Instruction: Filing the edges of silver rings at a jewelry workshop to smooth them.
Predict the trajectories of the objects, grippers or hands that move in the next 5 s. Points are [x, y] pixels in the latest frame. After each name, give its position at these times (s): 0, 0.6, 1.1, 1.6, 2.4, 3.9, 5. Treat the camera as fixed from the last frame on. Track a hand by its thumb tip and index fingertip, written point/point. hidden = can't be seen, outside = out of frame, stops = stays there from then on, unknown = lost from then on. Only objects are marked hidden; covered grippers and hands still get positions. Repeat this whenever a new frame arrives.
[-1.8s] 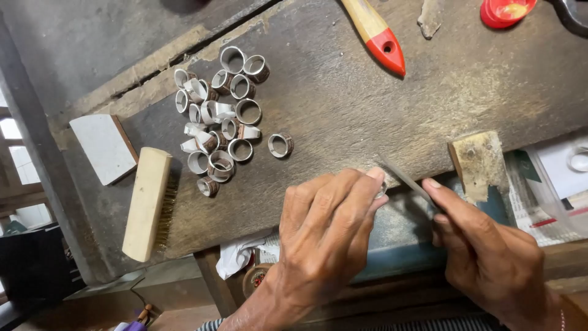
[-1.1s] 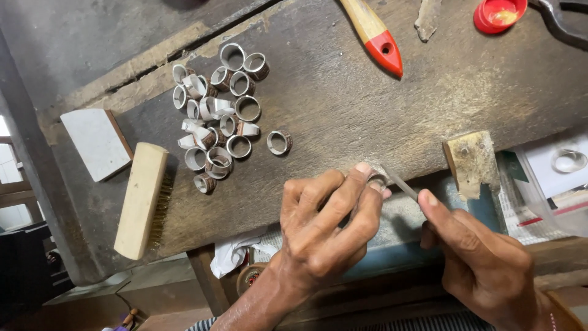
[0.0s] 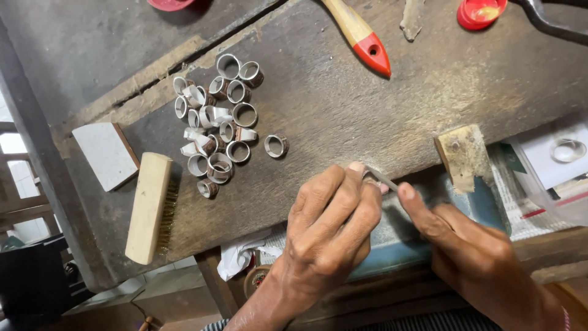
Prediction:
small metal hand file: [383, 179] [373, 165] [382, 182] [378, 180] [377, 178] [361, 148] [370, 166]
left hand: [377, 191]/[374, 192] [370, 201]/[377, 185] [382, 194]/[377, 183] [380, 191]/[377, 185] [377, 194]/[374, 187] [372, 212]/[377, 183] [376, 200]/[379, 185]
right hand: [442, 225]/[406, 195] [429, 210]/[396, 178] [440, 236]/[409, 199] [441, 233]/[408, 196] [436, 230]/[408, 196] [433, 202]/[391, 169] [422, 227]/[395, 189]

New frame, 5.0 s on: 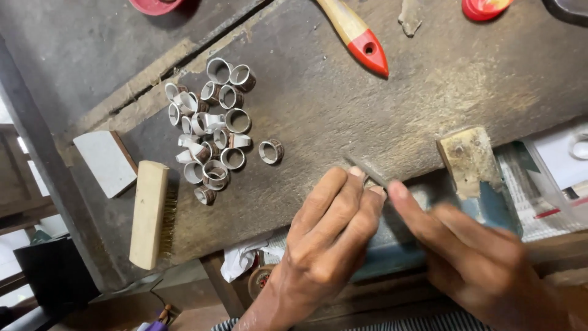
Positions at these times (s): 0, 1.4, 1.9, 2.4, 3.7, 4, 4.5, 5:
small metal hand file: [369, 172] [359, 160] [381, 181] [378, 177] [363, 152] [376, 159] [375, 157] [377, 173]
left hand: [371, 213]/[376, 195] [362, 228]/[371, 194] [366, 216]/[375, 196] [371, 219]/[377, 201] [384, 229]/[381, 196] [366, 201]/[374, 195] [368, 200]/[375, 188] [367, 210]/[379, 193]
right hand: [424, 233]/[395, 196] [434, 217]/[399, 184] [449, 231]/[413, 199] [433, 233]/[406, 199] [424, 203]/[388, 173] [427, 199]/[407, 174] [422, 202]/[405, 173] [442, 233]/[403, 195]

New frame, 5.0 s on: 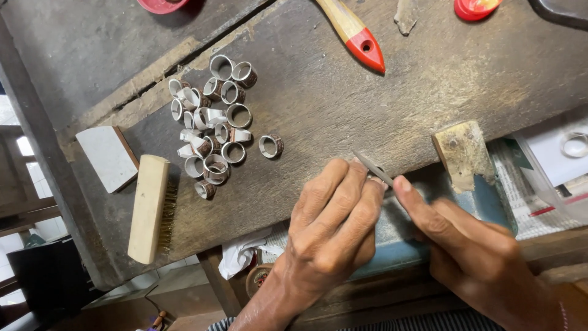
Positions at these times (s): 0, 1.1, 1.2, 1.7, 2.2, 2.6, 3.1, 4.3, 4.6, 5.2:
small metal hand file: [375, 169] [377, 163] [368, 156] [390, 167] [389, 172] [371, 152] [376, 181] [384, 189] [365, 162] [383, 180]
left hand: [366, 200]/[377, 185] [377, 203]/[384, 184] [382, 205]/[386, 184] [377, 200]/[381, 180] [376, 198]/[384, 179] [385, 216]/[385, 186] [376, 193]/[377, 190] [376, 197]/[380, 194] [380, 210]/[380, 195] [387, 203]/[383, 197]
right hand: [439, 228]/[400, 190] [430, 225]/[406, 182] [425, 208]/[396, 174] [445, 224]/[420, 185] [459, 223]/[416, 190] [445, 203]/[403, 168] [440, 231]/[402, 198] [444, 239]/[412, 202] [434, 207]/[398, 178] [439, 247]/[411, 204]

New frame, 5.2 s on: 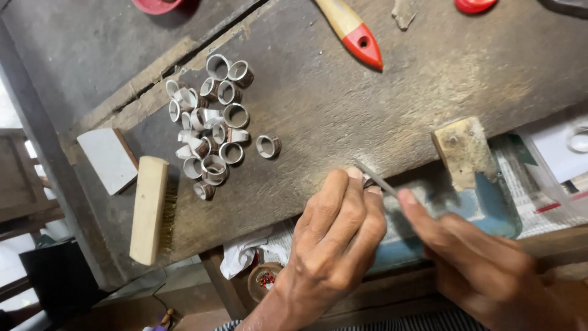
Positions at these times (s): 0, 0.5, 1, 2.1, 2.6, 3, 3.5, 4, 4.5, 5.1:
silver ring: [370, 183] [371, 183] [369, 185] [359, 203] [351, 196] [352, 194] [357, 194] [344, 205] [342, 203] [326, 193]
small metal hand file: [378, 179] [357, 162] [363, 163] [375, 157] [380, 163] [384, 169] [393, 168] [393, 152] [412, 164] [385, 172]
left hand: [378, 202]/[375, 197] [376, 200]/[376, 194] [373, 208]/[371, 196] [364, 227]/[356, 187] [356, 218]/[346, 188] [356, 209]/[348, 183] [356, 212]/[352, 178] [347, 210]/[346, 186] [350, 221]/[345, 184] [358, 212]/[331, 203]
right hand: [434, 245]/[404, 203] [421, 212]/[384, 180] [415, 208]/[391, 178] [422, 202]/[408, 170] [421, 204]/[409, 171] [421, 201]/[409, 172] [435, 197]/[412, 168] [431, 190]/[414, 161] [440, 200]/[423, 155] [423, 204]/[406, 169]

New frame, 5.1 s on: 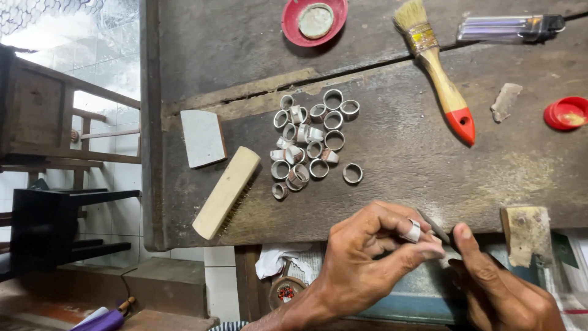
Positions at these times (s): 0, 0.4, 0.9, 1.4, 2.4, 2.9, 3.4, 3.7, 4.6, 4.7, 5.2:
silver ring: [412, 231] [425, 224] [426, 224] [425, 227] [432, 233] [424, 234] [429, 228] stops
small metal hand file: [437, 230] [441, 232] [441, 232] [438, 230] [436, 230] [443, 219] [443, 219] [441, 219] [429, 229] [420, 213] [419, 216]
left hand: [438, 255]/[416, 240] [432, 245]/[432, 231] [432, 248]/[433, 232] [433, 244]/[429, 235] [437, 247]/[430, 239] [429, 241]/[426, 223] [432, 235]/[434, 216] [433, 240]/[428, 231] [420, 238]/[420, 243] stops
right hand: [466, 270]/[462, 233] [465, 271]/[461, 238] [465, 270]/[462, 238] [462, 270]/[461, 238] [463, 268]/[459, 237] [490, 270]/[469, 241] [479, 265]/[469, 239] [484, 267]/[465, 241] [479, 288]/[452, 252] [472, 271]/[447, 235] [475, 275]/[445, 239]

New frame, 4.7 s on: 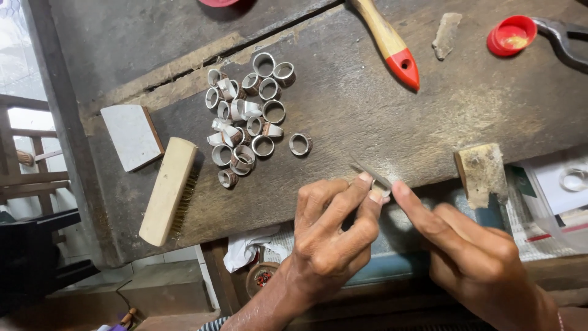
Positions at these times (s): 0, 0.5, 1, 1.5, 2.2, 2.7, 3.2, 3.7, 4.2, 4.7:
small metal hand file: [374, 175] [374, 177] [375, 179] [377, 180] [387, 179] [397, 176] [395, 168] [388, 171] [392, 172] [400, 184]
left hand: [372, 205]/[375, 205] [372, 201]/[373, 210] [375, 199]/[371, 213] [374, 202]/[373, 209] [378, 200]/[373, 207] [373, 197]/[368, 213] [388, 204]/[372, 214] [374, 197]/[366, 223] [367, 200]/[366, 224] [371, 193]/[365, 226]
right hand: [433, 223]/[402, 192] [436, 226]/[401, 197] [439, 232]/[402, 199] [436, 230]/[401, 201] [440, 230]/[412, 196] [455, 229]/[425, 199] [452, 219]/[423, 188] [445, 228]/[414, 188] [446, 234]/[418, 194] [448, 236]/[425, 206]

